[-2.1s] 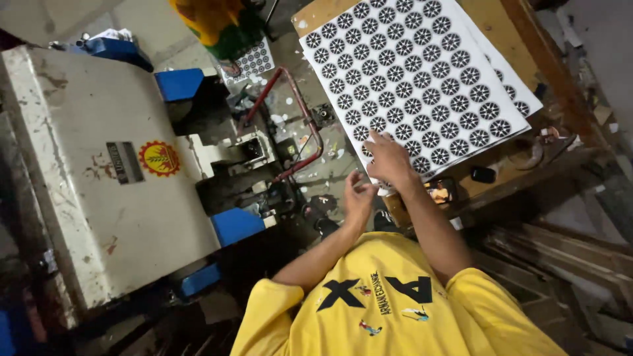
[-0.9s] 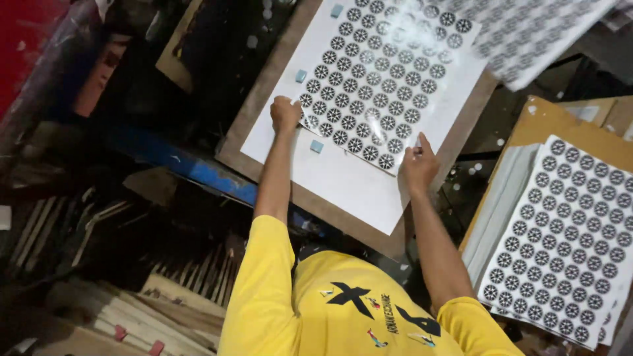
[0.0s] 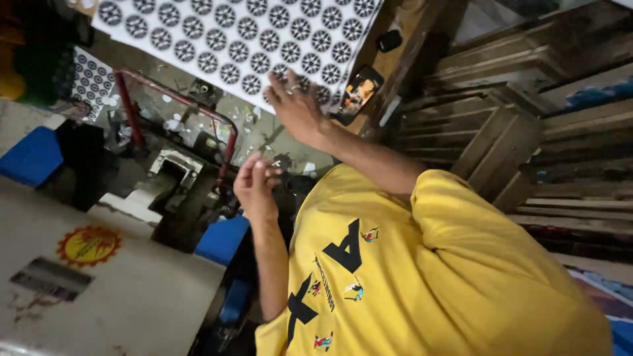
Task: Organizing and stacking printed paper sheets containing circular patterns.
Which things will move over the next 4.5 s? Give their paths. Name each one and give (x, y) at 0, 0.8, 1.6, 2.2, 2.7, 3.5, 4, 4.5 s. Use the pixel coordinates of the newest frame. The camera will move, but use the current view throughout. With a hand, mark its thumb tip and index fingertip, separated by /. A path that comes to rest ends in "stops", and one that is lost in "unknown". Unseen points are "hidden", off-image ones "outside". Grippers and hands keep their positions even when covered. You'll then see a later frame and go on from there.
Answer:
wheel-pattern printed sheet: (242, 30) (210, 97) (125, 166) hidden hidden (48, 255) hidden hidden
wheel-pattern printed sheet: hidden (270, 123) (270, 123) (270, 123) (225, 51) (114, 193) (92, 198) (43, 272)
left hand: (256, 163)/(254, 154) (205, 152)/(204, 141) (150, 203)/(153, 206) (182, 239)/(185, 231) (267, 146)/(265, 140) (155, 218)/(160, 210) (135, 209)/(139, 212) (114, 300)/(125, 290)
right hand: (288, 114)/(268, 82) (328, 28)/(328, 20) (190, 146)/(172, 130) (270, 92)/(259, 64) (258, 135)/(239, 106) (265, 96)/(249, 77) (175, 155)/(158, 143) (241, 112)/(229, 102)

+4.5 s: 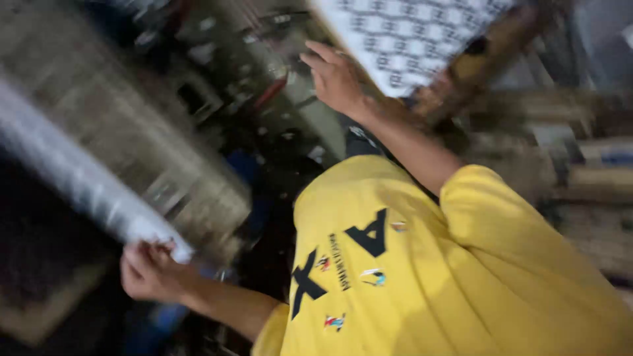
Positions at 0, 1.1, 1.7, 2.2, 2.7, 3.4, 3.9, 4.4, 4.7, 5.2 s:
wheel-pattern printed sheet: (415, 30) (322, 57) (201, 98) (163, 106) hidden hidden hidden hidden hidden hidden
wheel-pattern printed sheet: hidden (373, 81) (373, 81) (373, 81) (376, 39) (350, 53) (249, 102) (190, 93) (161, 110) hidden
wheel-pattern printed sheet: hidden hidden hidden hidden hidden (445, 53) (445, 53) (445, 53) (445, 53) (408, 17)
left hand: (132, 239)/(144, 231) (276, 117)/(268, 102) (188, 179)/(200, 181) (139, 193)/(144, 194) (280, 174)/(278, 168) (319, 103)/(318, 103) (219, 186)/(222, 183) (177, 150)/(175, 156) (152, 185)/(151, 187) (312, 143)/(310, 138)

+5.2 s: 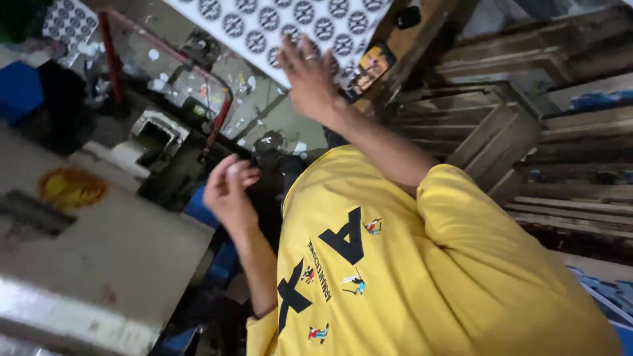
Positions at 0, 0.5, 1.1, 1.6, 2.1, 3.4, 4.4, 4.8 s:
wheel-pattern printed sheet: (287, 22) (203, 6) (186, 89) (118, 113) (25, 146) hidden hidden hidden
wheel-pattern printed sheet: hidden hidden hidden outside outside (210, 64) (118, 115) hidden
left hand: (229, 167)/(229, 159) (259, 119)/(250, 112) (151, 142)/(147, 129) (126, 166)/(134, 167) (78, 229)/(72, 219) (189, 124)/(181, 107) (122, 187)/(127, 189) (162, 215)/(169, 206)
right hand: (293, 87)/(281, 47) (241, 103)/(224, 61) (308, 27)/(299, 6) (176, 86)/(162, 66) (200, 104)/(178, 96) unknown

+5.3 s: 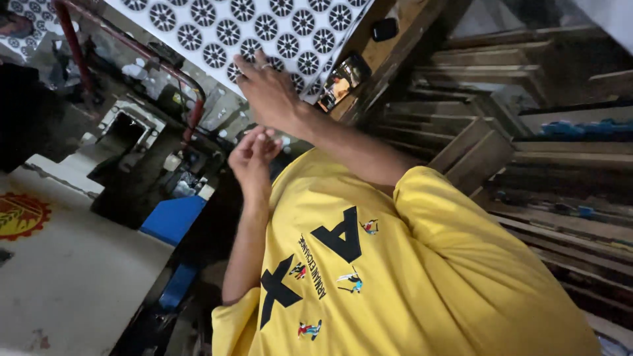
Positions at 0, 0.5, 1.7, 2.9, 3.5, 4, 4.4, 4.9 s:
wheel-pattern printed sheet: (252, 30) (200, 88) (25, 147) (25, 147) (25, 147) hidden hidden hidden
wheel-pattern printed sheet: hidden (253, 129) (253, 129) (206, 74) (123, 158) (81, 148) hidden hidden
wheel-pattern printed sheet: hidden hidden hidden (275, 124) (275, 124) (275, 124) (275, 124) (255, 55)
left hand: (259, 134)/(264, 130) (189, 124)/(191, 114) (42, 219)/(46, 216) (208, 117)/(210, 109) (139, 194)/(151, 191) (111, 179)/(115, 182) (92, 282)/(111, 269) (260, 154)/(258, 146)

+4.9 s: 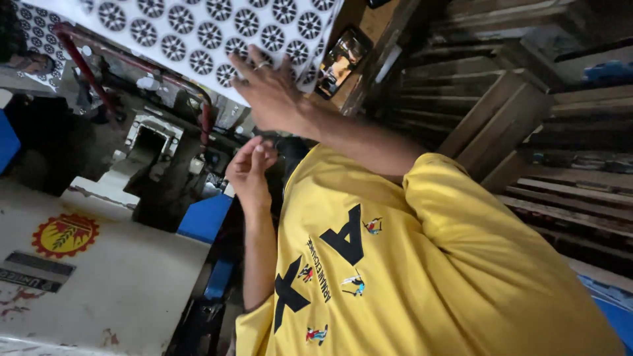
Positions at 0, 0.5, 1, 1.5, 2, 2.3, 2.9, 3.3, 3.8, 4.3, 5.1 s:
wheel-pattern printed sheet: (213, 28) (201, 63) (88, 173) (61, 187) hidden hidden hidden hidden hidden hidden hidden
wheel-pattern printed sheet: hidden (278, 84) (278, 84) (278, 84) (278, 84) outside (240, 19) (204, 104) (135, 124) (65, 168) hidden
wheel-pattern printed sheet: hidden hidden hidden hidden hidden hidden hidden outside outside outside (264, 3)
left hand: (259, 148)/(258, 140) (206, 117)/(207, 110) (163, 184)/(174, 180) (149, 179)/(155, 181) (168, 237)/(176, 225) (272, 132)/(273, 127) (255, 80)/(262, 83) (203, 151)/(207, 146) (150, 151)/(155, 153) (155, 228)/(148, 223) (295, 79)/(306, 81)
right hand: (263, 114)/(235, 79) (320, 10)/(325, 5) (261, 69)/(244, 45) (194, 120)/(179, 110) (296, 43)/(284, 20) (302, 67)/(281, 34) (311, 8)/outside (342, 34)/(324, 6) (210, 87)/(191, 65) (282, 69)/(268, 49) (299, 73)/(287, 49)

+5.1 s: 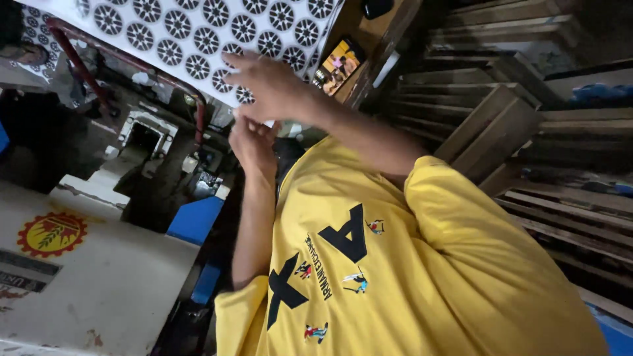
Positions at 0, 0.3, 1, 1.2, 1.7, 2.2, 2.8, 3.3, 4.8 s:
wheel-pattern printed sheet: (203, 35) (197, 65) (77, 117) (78, 124) outside outside outside outside hidden
wheel-pattern printed sheet: hidden (260, 93) (260, 93) (260, 93) (260, 93) outside (210, 72) (81, 185) hidden
wheel-pattern printed sheet: hidden hidden hidden hidden hidden hidden (277, 90) (277, 90) (259, 24)
left hand: (244, 111)/(257, 112) (195, 117)/(191, 103) (108, 165)/(118, 166) (103, 160)/(114, 162) (68, 274)/(72, 260) (268, 128)/(267, 121) (194, 117)/(186, 101) (134, 194)/(147, 191) (280, 144)/(275, 135)

